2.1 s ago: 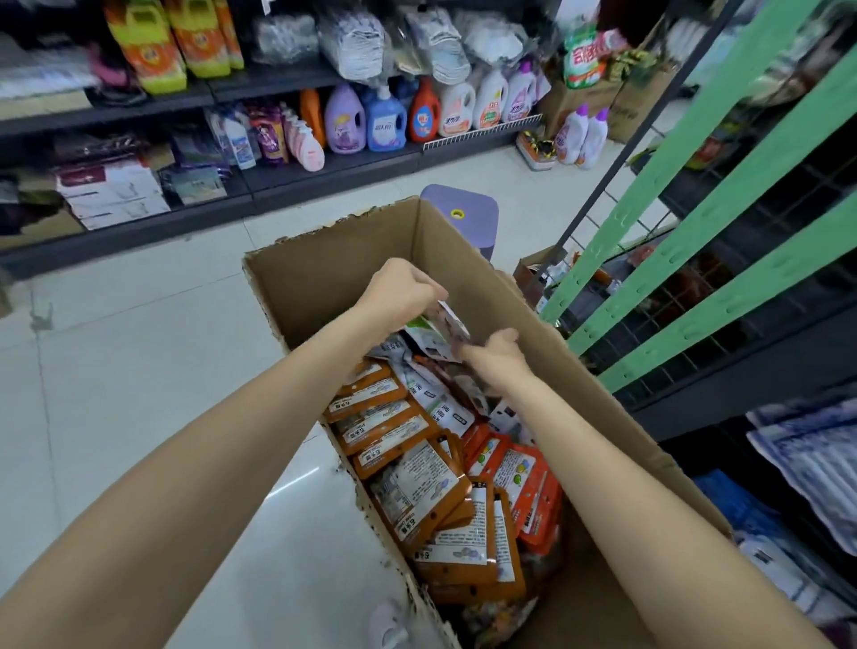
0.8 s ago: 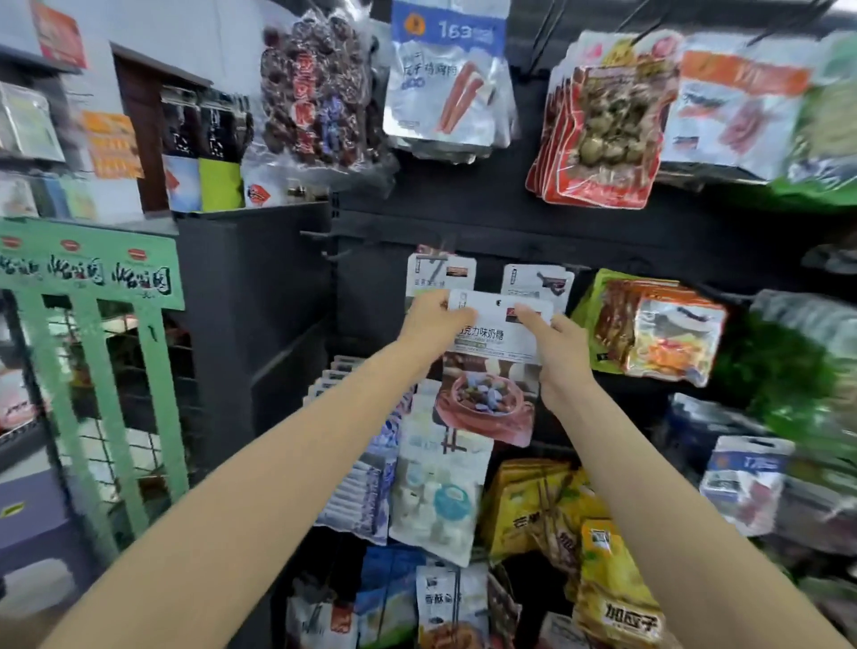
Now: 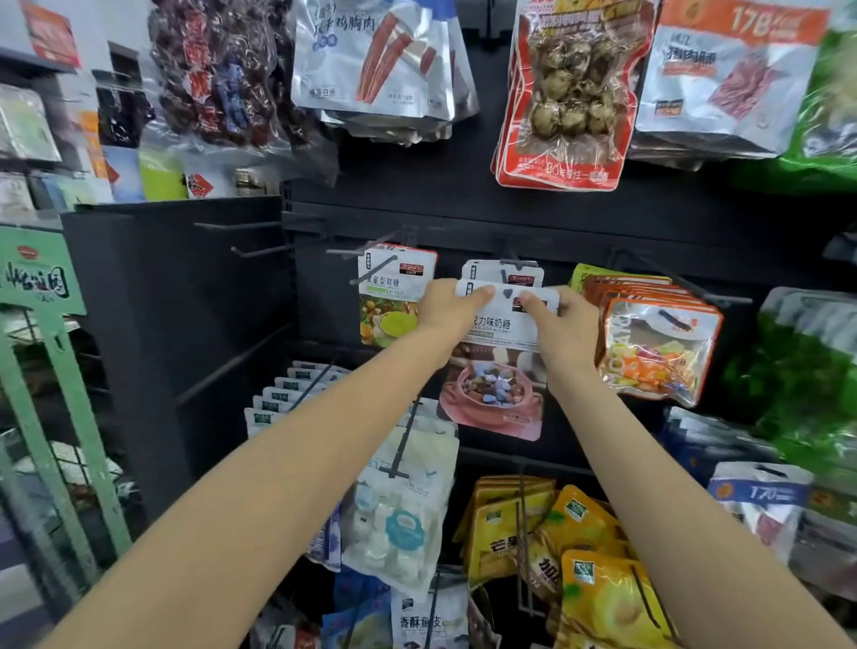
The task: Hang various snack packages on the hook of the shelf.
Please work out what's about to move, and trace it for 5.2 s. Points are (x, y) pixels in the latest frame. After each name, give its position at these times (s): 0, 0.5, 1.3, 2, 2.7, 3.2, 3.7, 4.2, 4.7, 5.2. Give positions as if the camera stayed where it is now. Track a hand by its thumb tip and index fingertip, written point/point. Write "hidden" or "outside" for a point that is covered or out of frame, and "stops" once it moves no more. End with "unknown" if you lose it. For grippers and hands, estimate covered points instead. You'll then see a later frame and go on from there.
white candy pouch with pink bowl picture: (497, 359) (491, 321) (505, 315) stops
white candy pouch with green cup picture: hidden hidden hidden outside outside outside outside (276, 347) (297, 329) (334, 299)
left hand: (490, 284)/(485, 295) (464, 267)/(473, 261) (209, 423)/(212, 411) outside outside outside (138, 343)/(144, 344) (351, 278)/(357, 279) (354, 277)/(352, 265) (359, 270)/(365, 256)
right hand: (523, 292)/(525, 296) (531, 284)/(529, 271) (235, 413)/(225, 410) outside outside outside (144, 347)/(144, 346) (357, 275)/(356, 277) (373, 270)/(370, 272) (392, 261)/(387, 257)

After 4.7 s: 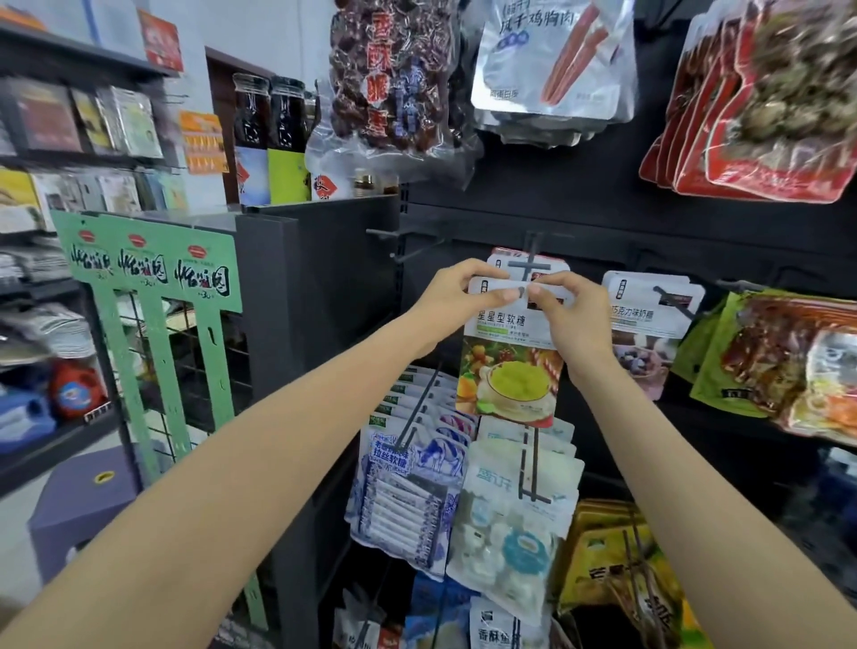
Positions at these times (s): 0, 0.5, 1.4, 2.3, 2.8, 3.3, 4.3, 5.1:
white candy pouch with green cup picture: (513, 351) (522, 315) (513, 290) (513, 290) (513, 290) (513, 290) (513, 290) hidden
white candy pouch with green cup picture: hidden hidden hidden hidden outside outside (477, 377) (517, 316)
left hand: (518, 289)/(511, 275) (506, 279)/(509, 264) (451, 312)/(462, 293) outside outside outside (481, 306)/(476, 303) (489, 305)/(497, 261)
right hand: (531, 281)/(528, 284) (536, 270)/(532, 266) (489, 322)/(484, 318) outside outside outside (489, 304)/(490, 306) (543, 289)/(536, 277)

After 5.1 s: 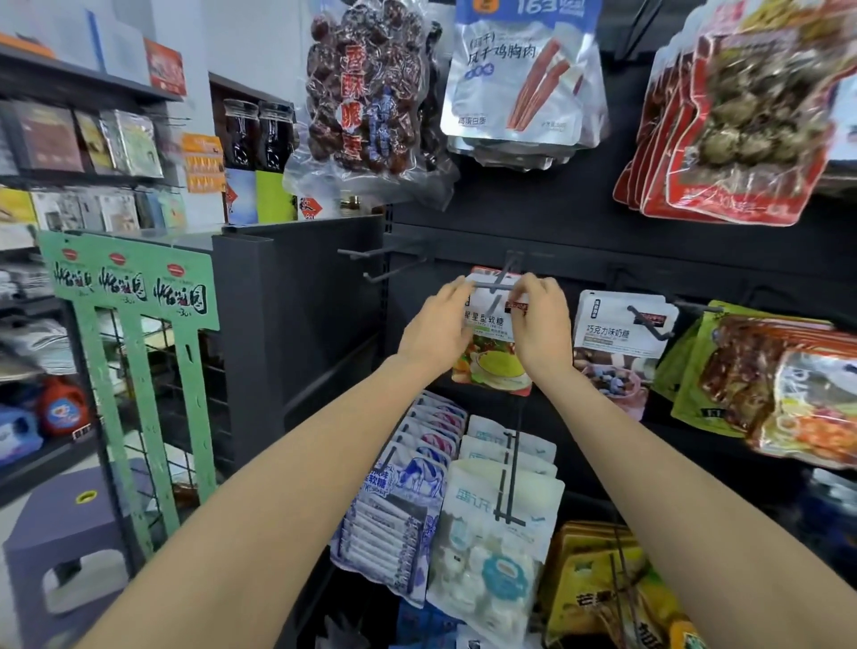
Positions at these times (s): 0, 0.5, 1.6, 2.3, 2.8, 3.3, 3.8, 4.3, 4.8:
white candy pouch with pink bowl picture: hidden hidden outside outside outside (414, 437) (650, 404) (644, 391) (631, 357)
left hand: (466, 324)/(473, 280) (457, 329)/(469, 282) outside outside outside (423, 359)/(419, 351) (653, 321)/(648, 321) (614, 318)/(623, 306) (596, 342)/(610, 291)
right hand: (519, 308)/(511, 297) (503, 329)/(507, 310) outside outside outside/(19, 489) (429, 360)/(437, 364) (671, 327)/(664, 335) (671, 329)/(691, 317) (654, 345)/(654, 318)

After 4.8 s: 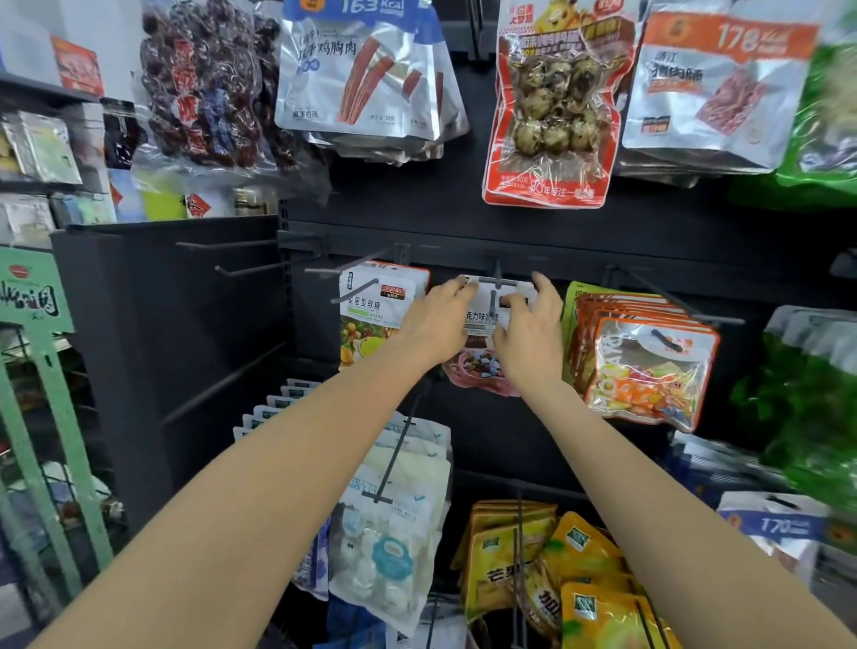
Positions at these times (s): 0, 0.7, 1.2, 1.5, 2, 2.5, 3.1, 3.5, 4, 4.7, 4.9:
white candy pouch with pink bowl picture: (486, 337) (475, 314) (475, 314) (475, 314) (475, 314) (475, 314) (475, 314) (475, 314) hidden hidden hidden
white candy pouch with pink bowl picture: hidden hidden hidden hidden outside outside (362, 397) (492, 383) (494, 357) (505, 336) (505, 336)
left hand: (458, 326)/(471, 277) (136, 458)/(135, 458) outside outside outside outside (328, 319)/(291, 342) (473, 303)/(472, 309) (467, 302)/(468, 284) (404, 345)/(415, 321) (294, 398)/(293, 389)
right hand: (509, 325)/(511, 301) (166, 459)/(147, 462) outside outside outside outside (354, 309)/(359, 334) (505, 309)/(501, 315) (519, 309)/(520, 300) (446, 360)/(434, 345) (323, 403)/(311, 403)

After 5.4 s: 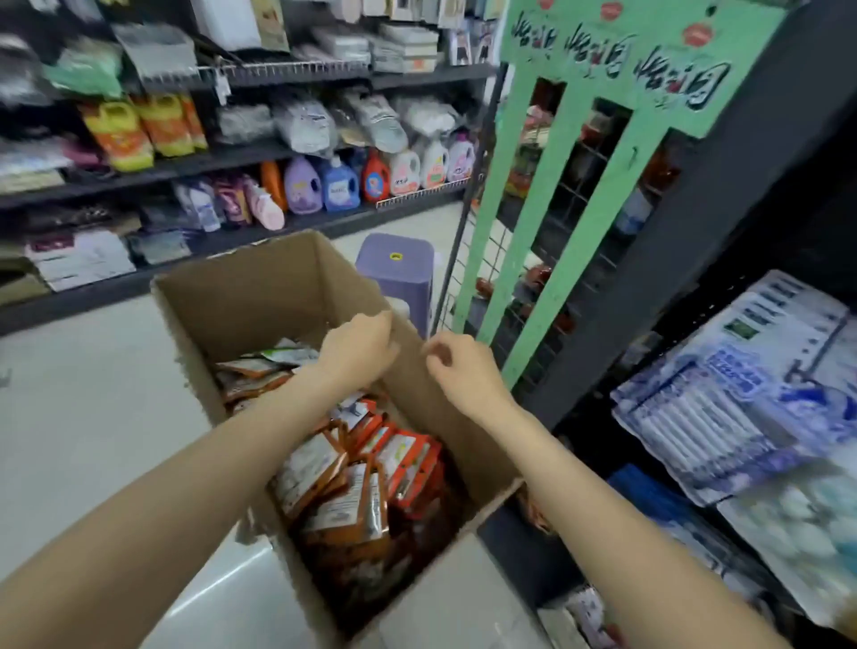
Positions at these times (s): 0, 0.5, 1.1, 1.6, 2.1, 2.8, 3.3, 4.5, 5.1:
white candy pouch with green cup picture: hidden (319, 382) (290, 333) (361, 269) (786, 251) outside outside outside outside
left hand: (393, 338)/(384, 333) (281, 376)/(291, 359) (255, 315)/(271, 311) (374, 223)/(335, 229) (838, 154)/(841, 145) outside outside outside (388, 302)/(377, 314)
right hand: (432, 355)/(418, 359) (321, 399)/(330, 363) (317, 384)/(332, 362) (402, 208)/(389, 227) outside outside outside outside (422, 325)/(414, 329)

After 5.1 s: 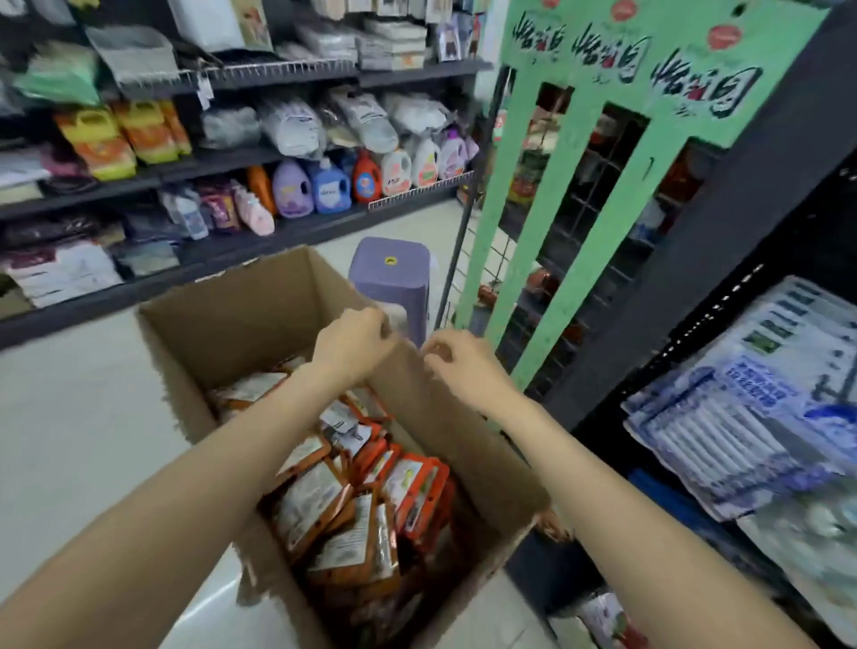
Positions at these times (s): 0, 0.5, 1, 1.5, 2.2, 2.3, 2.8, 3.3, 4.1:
white candy pouch with pink bowl picture: hidden (336, 420) (330, 364) (601, 333) outside outside outside outside hidden
left hand: (392, 329)/(381, 342) (305, 413)/(318, 412) (340, 332)/(336, 332) (652, 235)/(649, 248) unknown
right hand: (430, 355)/(421, 358) (351, 426)/(349, 399) (348, 353)/(355, 367) (676, 273)/(648, 297) unknown

